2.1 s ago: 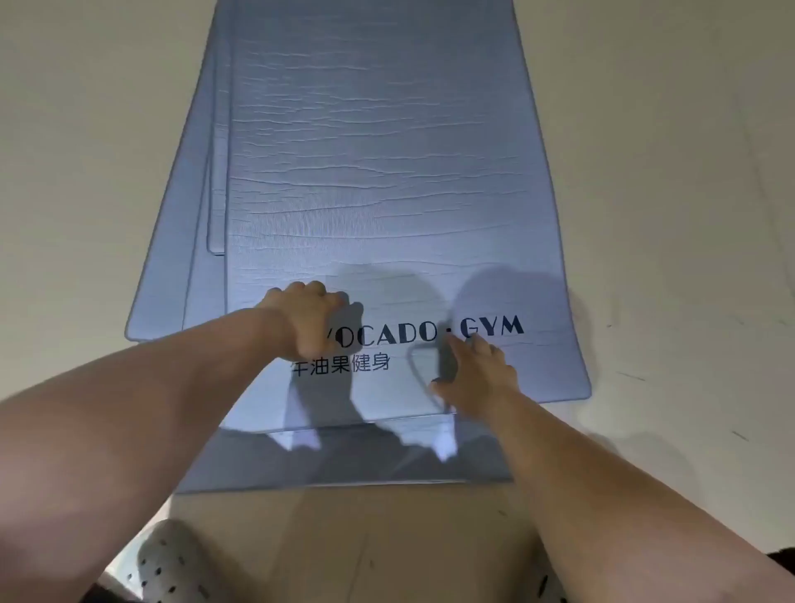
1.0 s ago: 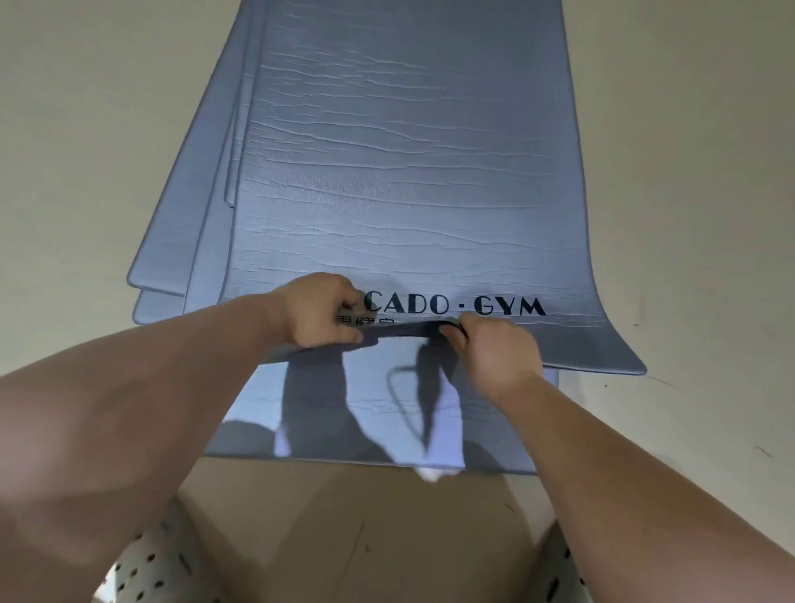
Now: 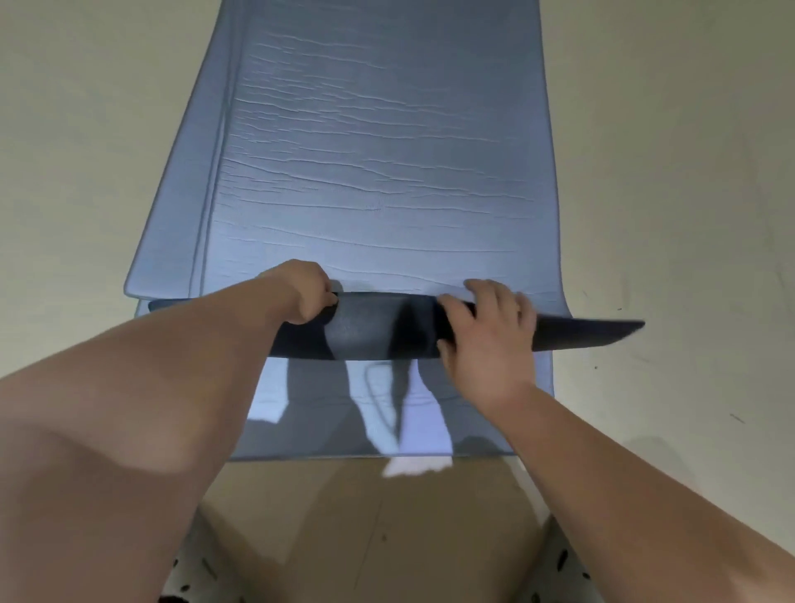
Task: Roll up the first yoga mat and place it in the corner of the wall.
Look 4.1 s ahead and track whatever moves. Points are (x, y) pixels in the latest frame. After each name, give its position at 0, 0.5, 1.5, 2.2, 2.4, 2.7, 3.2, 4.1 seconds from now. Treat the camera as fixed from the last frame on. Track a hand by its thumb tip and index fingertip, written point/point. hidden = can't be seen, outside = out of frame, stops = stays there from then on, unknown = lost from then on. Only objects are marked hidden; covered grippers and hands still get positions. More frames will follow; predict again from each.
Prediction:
blue-gray yoga mat with black underside: (388, 168) (394, 182) (392, 189) (392, 184) (392, 188) (396, 185) (394, 188) (396, 204)
left hand: (332, 293)/(315, 306) (350, 284)/(345, 266) (355, 348)/(348, 337) (361, 299)/(348, 280) (360, 299)/(353, 282) (363, 326)/(371, 284) (399, 381)/(375, 303) (405, 357)/(376, 269)
right hand: (448, 350)/(449, 308) (440, 347)/(421, 292) (441, 358)/(437, 323) (431, 357)/(429, 300) (424, 343)/(426, 279) (436, 330)/(424, 270) (442, 322)/(431, 317) (443, 357)/(436, 294)

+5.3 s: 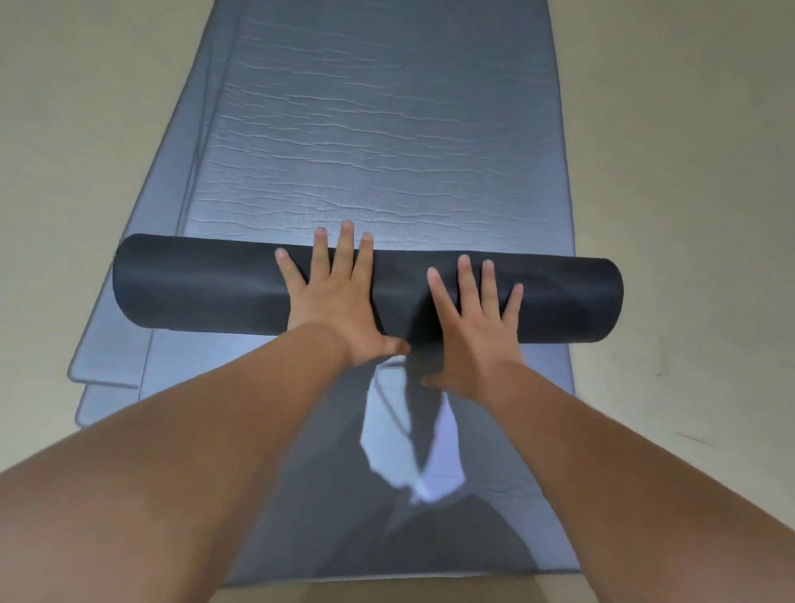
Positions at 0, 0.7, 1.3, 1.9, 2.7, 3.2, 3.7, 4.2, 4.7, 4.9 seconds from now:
blue-gray yoga mat with black underside: (379, 199) (385, 195) (402, 272) (386, 256) (390, 218) (396, 202) (414, 280) (418, 272) (416, 250) (410, 233)
left hand: (414, 345)/(366, 232) (388, 368)/(368, 250) (404, 516)/(343, 397) (418, 411)/(362, 309) (385, 370)/(353, 253) (364, 311)/(362, 217) (420, 411)/(402, 362) (419, 378)/(414, 291) (417, 401)/(413, 299) (408, 353)/(410, 246)
right hand: (420, 375)/(439, 261) (447, 325)/(427, 252) (438, 461)/(417, 377) (431, 452)/(451, 382) (410, 351)/(429, 278) (413, 306)/(400, 220) (461, 420)/(450, 339) (443, 394)/(487, 315) (448, 316)/(476, 256) (441, 360)/(467, 255)

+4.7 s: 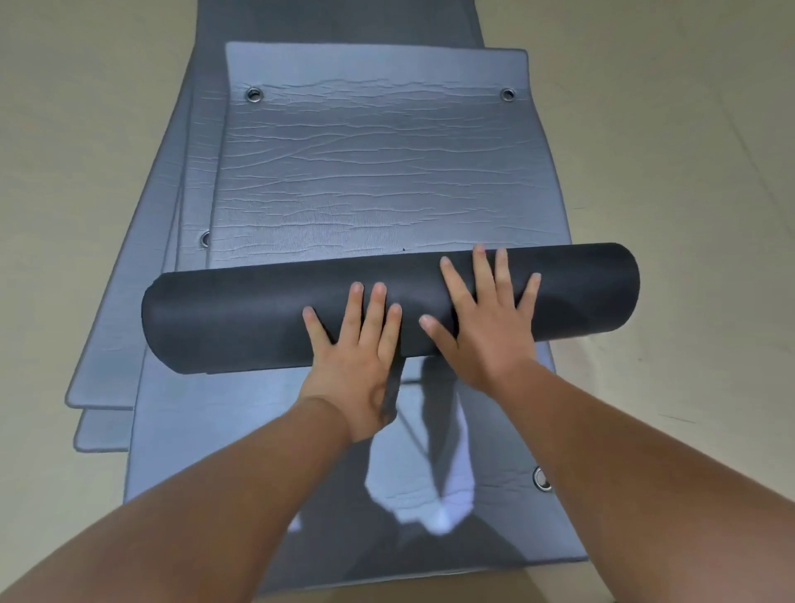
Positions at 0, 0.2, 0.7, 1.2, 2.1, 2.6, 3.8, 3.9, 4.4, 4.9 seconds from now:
blue-gray yoga mat with black underside: (388, 255) (382, 241) (386, 236) (374, 322) (374, 286) (378, 244) (382, 340) (381, 331) (380, 287) (371, 244)
left hand: (401, 400)/(388, 301) (390, 355)/(382, 253) (361, 313)/(383, 247) (315, 412)/(355, 354) (372, 404)/(344, 295) (392, 311)/(368, 191) (366, 411)/(367, 340) (364, 404)/(365, 330) (361, 397)/(338, 286) (375, 311)/(346, 196)
right hand: (421, 314)/(445, 256) (423, 359)/(438, 257) (455, 309)/(419, 231) (424, 408)/(408, 318) (376, 325)/(433, 250) (412, 350)/(434, 229) (442, 404)/(432, 309) (424, 419)/(439, 315) (380, 314)/(426, 216) (398, 323)/(400, 194)

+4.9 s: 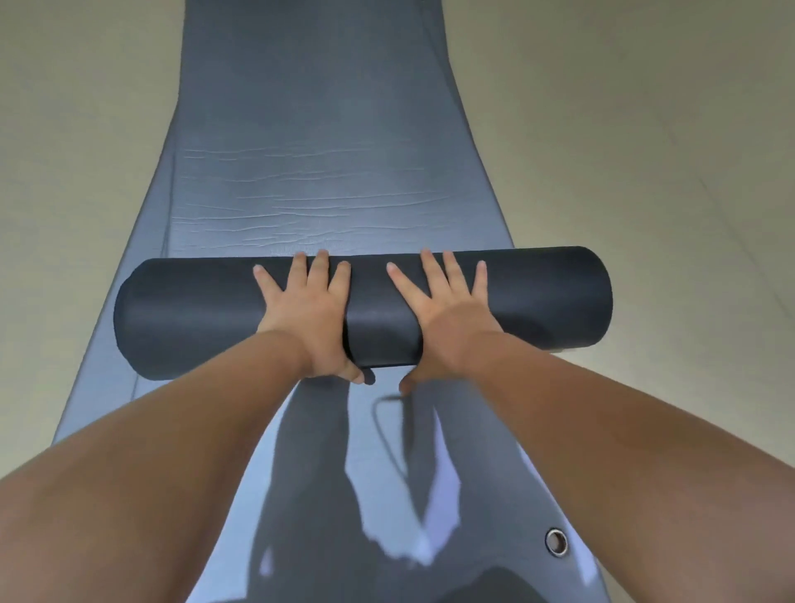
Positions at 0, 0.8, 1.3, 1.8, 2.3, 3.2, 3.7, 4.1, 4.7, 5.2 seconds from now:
blue-gray yoga mat with black underside: (366, 308) (379, 324) (375, 433) (410, 432) (413, 339) hidden hidden hidden hidden hidden
left hand: (373, 379)/(339, 260) (378, 380)/(338, 300) (390, 434)/(366, 369) (372, 400)/(380, 416) (374, 332)/(341, 312) unknown
right hand: (397, 389)/(394, 258) (391, 384)/(390, 275) (363, 492)/(411, 397) (409, 470)/(414, 391) (433, 383)/(429, 309) unknown

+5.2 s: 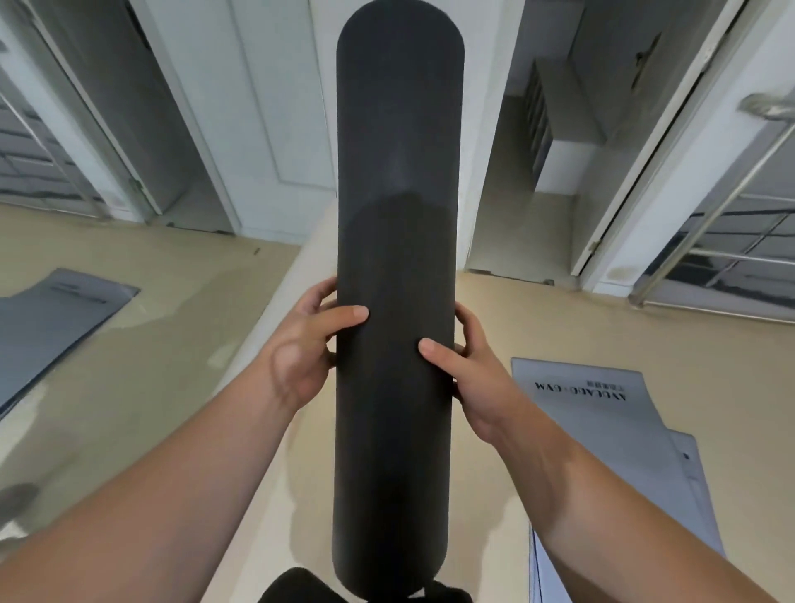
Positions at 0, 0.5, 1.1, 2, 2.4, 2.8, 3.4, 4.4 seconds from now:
blue-gray yoga mat with black underside: (395, 305) (358, 184) (372, 183) (362, 294) (353, 304) (345, 304) (335, 287) (348, 228)
left hand: (369, 316)/(356, 278) (333, 183)/(334, 176) (361, 171)/(357, 172) (358, 285)/(354, 283) (348, 296)/(351, 296) (335, 295)/(337, 288) (330, 288)/(328, 283) (358, 240)/(352, 245)
right hand: (409, 346)/(438, 302) (358, 192)/(383, 184) (384, 180)/(389, 183) (368, 287)/(374, 288) (354, 299)/(365, 297) (342, 299)/(362, 300) (327, 292)/(348, 290) (381, 249)/(385, 256)

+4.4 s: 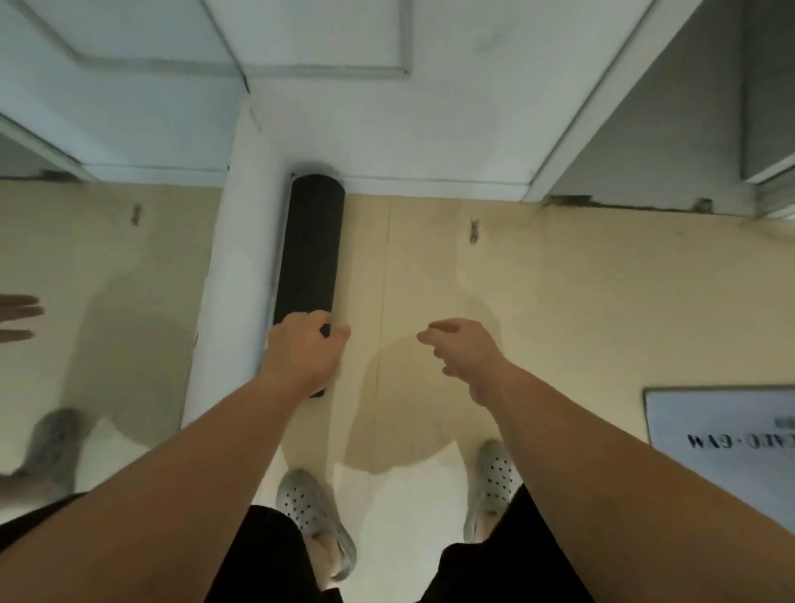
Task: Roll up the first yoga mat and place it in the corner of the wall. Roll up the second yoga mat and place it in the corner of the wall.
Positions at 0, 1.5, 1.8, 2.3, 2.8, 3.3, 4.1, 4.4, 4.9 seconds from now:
blue-gray yoga mat with metal eyelets: (733, 448) (733, 448) (733, 448) (733, 448) (733, 448) (733, 448) (733, 448) (733, 448) outside

